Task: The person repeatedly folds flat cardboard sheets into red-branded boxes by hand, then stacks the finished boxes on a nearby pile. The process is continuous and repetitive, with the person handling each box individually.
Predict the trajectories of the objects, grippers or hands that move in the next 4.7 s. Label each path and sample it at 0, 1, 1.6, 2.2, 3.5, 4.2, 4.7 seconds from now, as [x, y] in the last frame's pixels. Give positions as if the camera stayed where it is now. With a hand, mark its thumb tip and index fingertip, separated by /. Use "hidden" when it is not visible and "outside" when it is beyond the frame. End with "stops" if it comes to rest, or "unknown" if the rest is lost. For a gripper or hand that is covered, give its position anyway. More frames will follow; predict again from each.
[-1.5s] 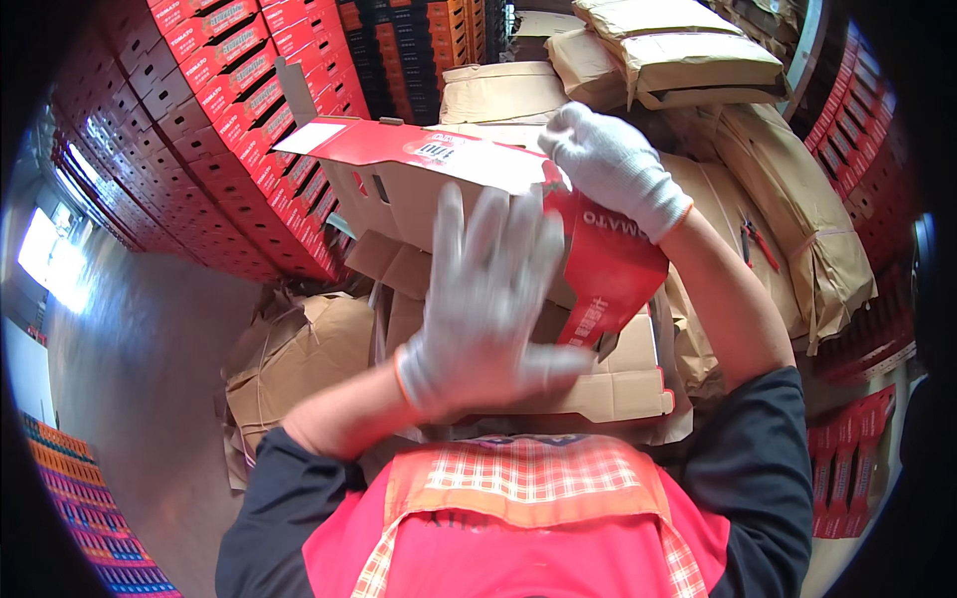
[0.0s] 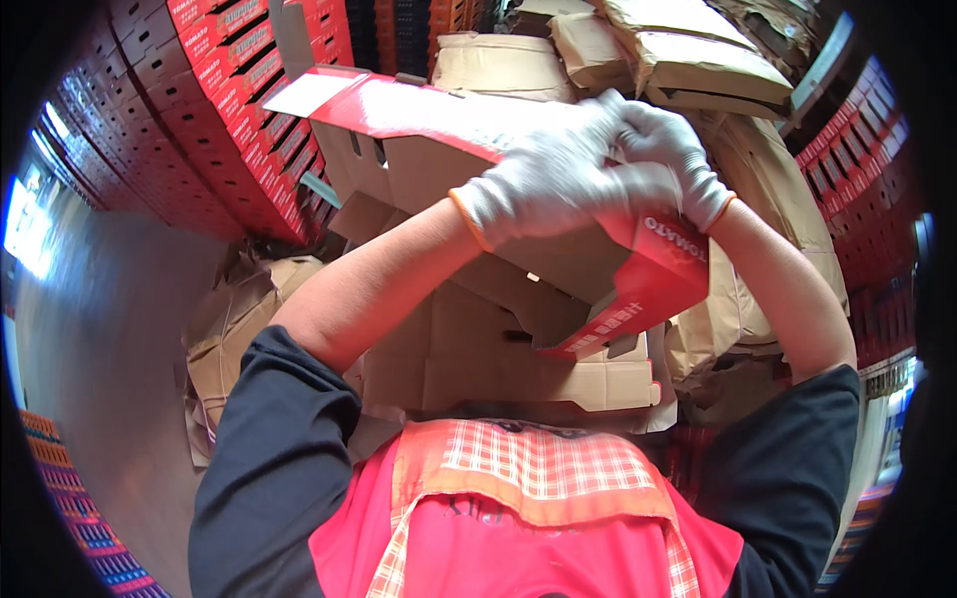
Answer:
red tomato cardboard box: [493, 217] [644, 196] [626, 171] [522, 186] [538, 294] [619, 195] [524, 237]
left hand: [662, 195]/[629, 138] [660, 338]/[719, 251] [691, 352]/[674, 245] [611, 386]/[594, 284] [404, 385]/[422, 371] [512, 322]/[526, 318] [643, 317]/[598, 199]
right hand: [594, 125]/[600, 126] [746, 210]/[731, 195] [615, 230]/[621, 219] [502, 182]/[507, 154] [626, 422]/[605, 376] [704, 200]/[690, 139] [636, 158]/[657, 130]

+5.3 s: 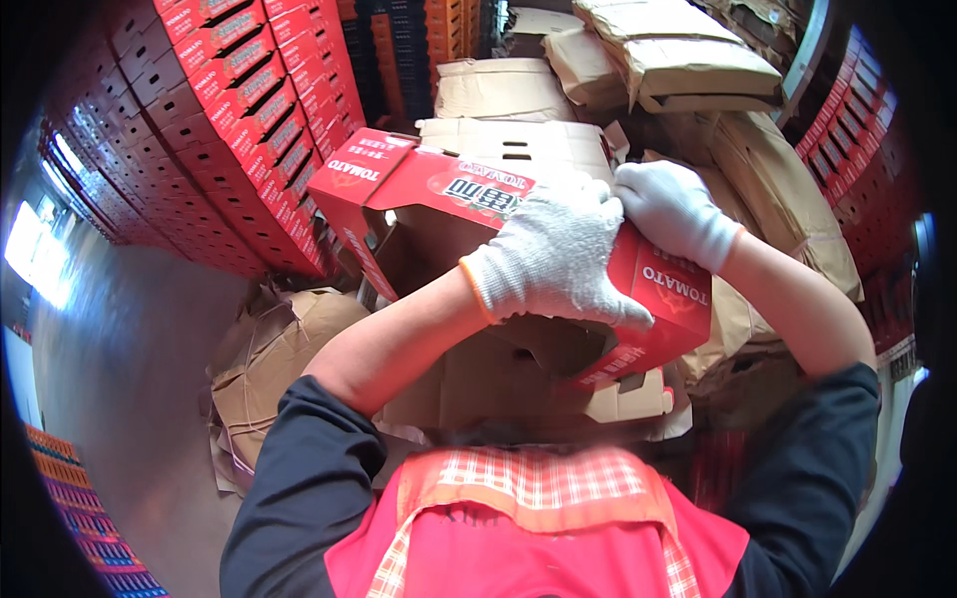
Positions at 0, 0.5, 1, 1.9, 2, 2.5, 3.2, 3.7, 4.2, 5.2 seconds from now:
red tomato cardboard box: [501, 247] [537, 244] [624, 236] [617, 205] [594, 198] [480, 263] [721, 489] [675, 494] [668, 494] [623, 475]
red tomato cardboard box: [493, 374] [493, 374] [493, 374] [493, 374] [493, 374] [493, 374] [493, 374] hidden hidden [521, 247]
left hand: [638, 311]/[607, 209] [455, 230]/[471, 183] [628, 345]/[667, 256] [656, 374]/[625, 263] [608, 358]/[560, 243] [442, 382]/[436, 327] [588, 525]/[608, 523] [586, 518]/[596, 514] [587, 553]/[594, 551] [410, 270]/[409, 264]
right hand: [618, 183]/[630, 194] [586, 187]/[587, 130] [633, 274]/[626, 264] [521, 252]/[510, 221] [457, 237]/[450, 201] [488, 377]/[480, 312] [650, 531]/[693, 515] [622, 527]/[647, 514] [620, 526]/[633, 514] [607, 285]/[646, 266]

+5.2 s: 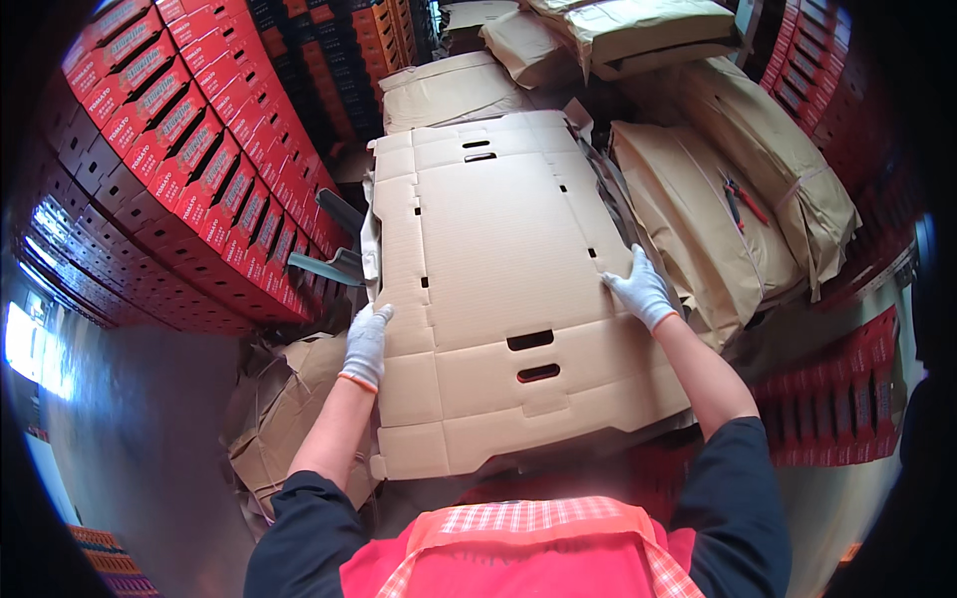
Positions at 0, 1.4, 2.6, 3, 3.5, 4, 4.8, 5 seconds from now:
red tomato cardboard box: [501, 262] [502, 292] [555, 208] [453, 286] [455, 284] [451, 297] [533, 241] [593, 212]
left hand: [391, 307]/[389, 299] [447, 365]/[433, 353] [491, 374]/[501, 354] [582, 424]/[539, 337] [626, 315]/[558, 227] [639, 316]/[562, 150] [571, 404]/[591, 297] [664, 343]/[668, 235]
right hand: [601, 275]/[638, 245] [614, 347]/[613, 327] [671, 206]/[623, 132] [507, 190]/[527, 181] [637, 167]/[643, 162] [547, 177]/[549, 166] [585, 285]/[586, 290] [699, 176]/[685, 154]

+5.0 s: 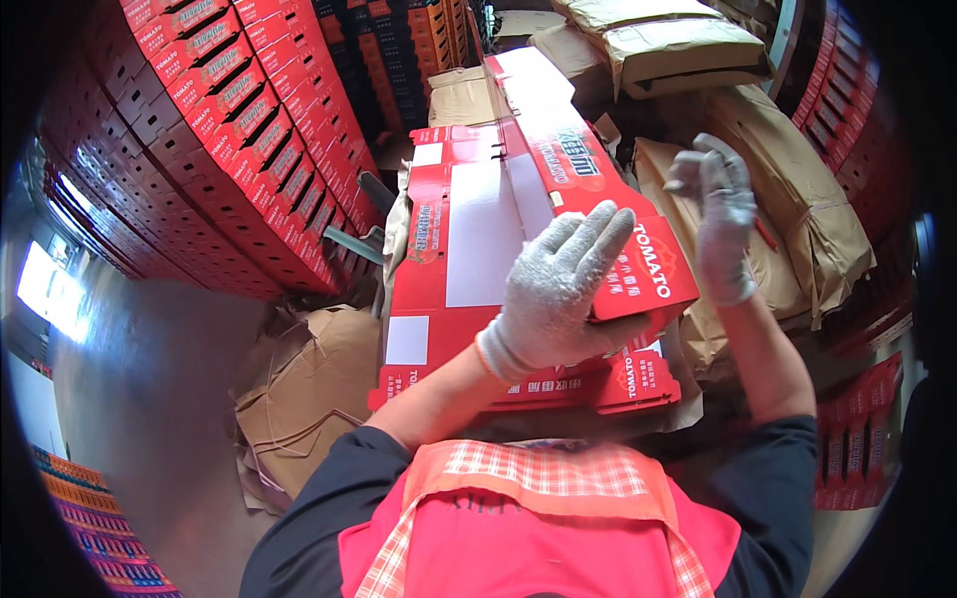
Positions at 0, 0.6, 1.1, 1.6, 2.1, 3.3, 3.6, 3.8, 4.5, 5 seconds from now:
red tomato cardboard box: [583, 202] [553, 185] [514, 213] [523, 286] [541, 285] [567, 246] [501, 266] [505, 251] [490, 246] [501, 260]
left hand: [633, 318]/[630, 216] [654, 348]/[612, 241] [599, 376]/[570, 292] [377, 313]/[400, 284] [472, 307]/[463, 298] [460, 326]/[470, 305] [555, 391]/[573, 381] [549, 393]/[534, 311] [601, 278]/[573, 193] [480, 139]/[494, 107]
right hand: [688, 184]/[679, 165] [511, 248]/[506, 229] [480, 187]/[487, 172] [626, 307]/[601, 288] [617, 294]/[633, 272] [658, 225]/[647, 195] [542, 252]/[510, 198] [552, 154]/[559, 131] [604, 165]/[630, 177] [533, 234]/[518, 181]

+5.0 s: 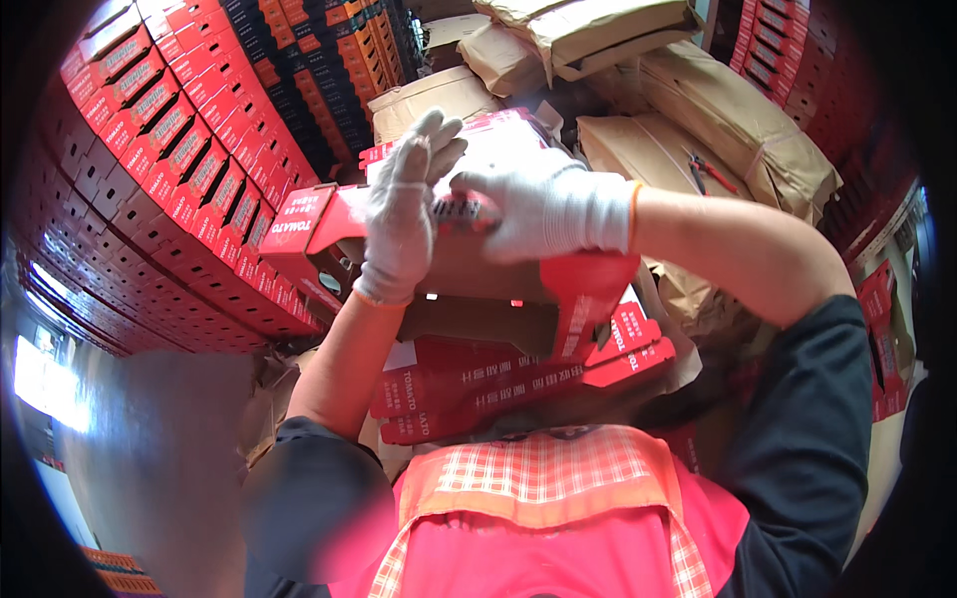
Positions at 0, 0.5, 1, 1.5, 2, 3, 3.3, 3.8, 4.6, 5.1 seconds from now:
red tomato cardboard box: [464, 262] [516, 233] [555, 193] [528, 186] [432, 261] [759, 434] [740, 436] [740, 432] hidden hidden
stack of flat cardboard sheets: [493, 366] [493, 366] [493, 366] [493, 366] [493, 366] [493, 366] [493, 366] [493, 366] [444, 253] [466, 227]
left hand: [416, 149]/[427, 117] [520, 369]/[525, 257] [652, 307]/[552, 188] [624, 334]/[566, 238] [417, 384]/[385, 340] [652, 503]/[677, 491] [652, 491]/[664, 481] [656, 531]/[677, 520] [409, 335]/[387, 319] [395, 329]/[416, 333]
right hand: [489, 229]/[465, 182] [570, 260]/[564, 266] [590, 224]/[590, 189] [471, 254]/[465, 234] [483, 366]/[453, 300] [702, 495]/[732, 467] [690, 491]/[714, 467] [696, 478]/[716, 453] [620, 314]/[642, 281] [622, 272]/[619, 279]

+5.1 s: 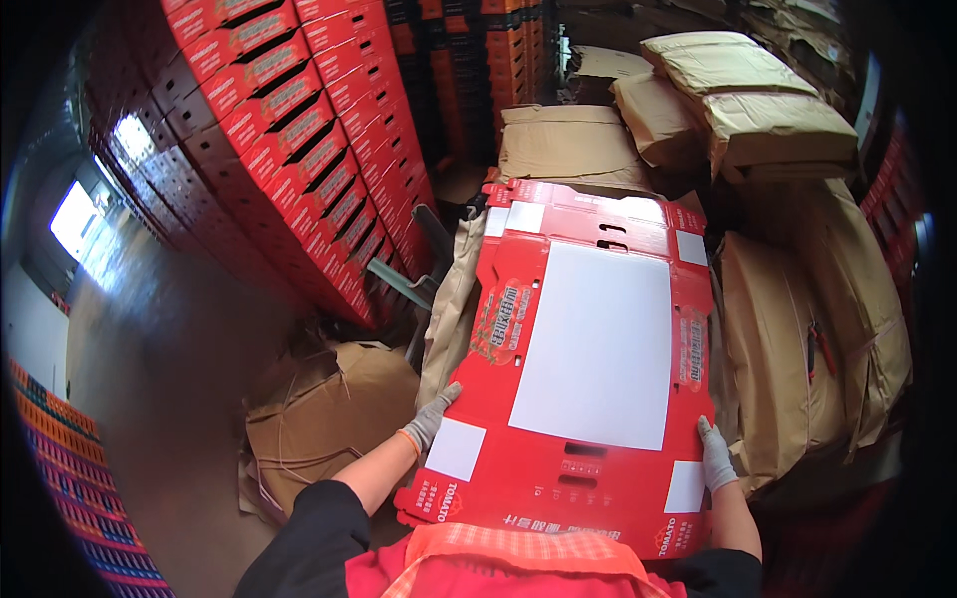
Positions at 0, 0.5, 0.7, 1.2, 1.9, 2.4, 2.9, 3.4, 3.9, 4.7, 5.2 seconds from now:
stack of flat cardboard sheets: [591, 344] [581, 351] [509, 346] [430, 306] [515, 422] [601, 396] [593, 366] [583, 341] [559, 334] [574, 340] [569, 347]
left hand: [457, 385]/[476, 394] [427, 377]/[450, 374] [330, 328]/[356, 329] [272, 207]/[290, 214] [512, 187]/[481, 221] [556, 500]/[579, 452] [548, 512]/[570, 467] [434, 356]/[430, 350] [417, 367]/[416, 354] [434, 395]/[439, 392] [449, 367]/[419, 353]
right hand: [703, 416]/[694, 416] [673, 433]/[671, 428] [605, 446]/[598, 439] [525, 380]/[522, 392] [525, 476]/[535, 444] [565, 561]/[554, 552] [691, 489]/[687, 488] [731, 346]/[734, 373] [657, 353]/[672, 342] [708, 363]/[686, 372] [682, 378]/[694, 368]

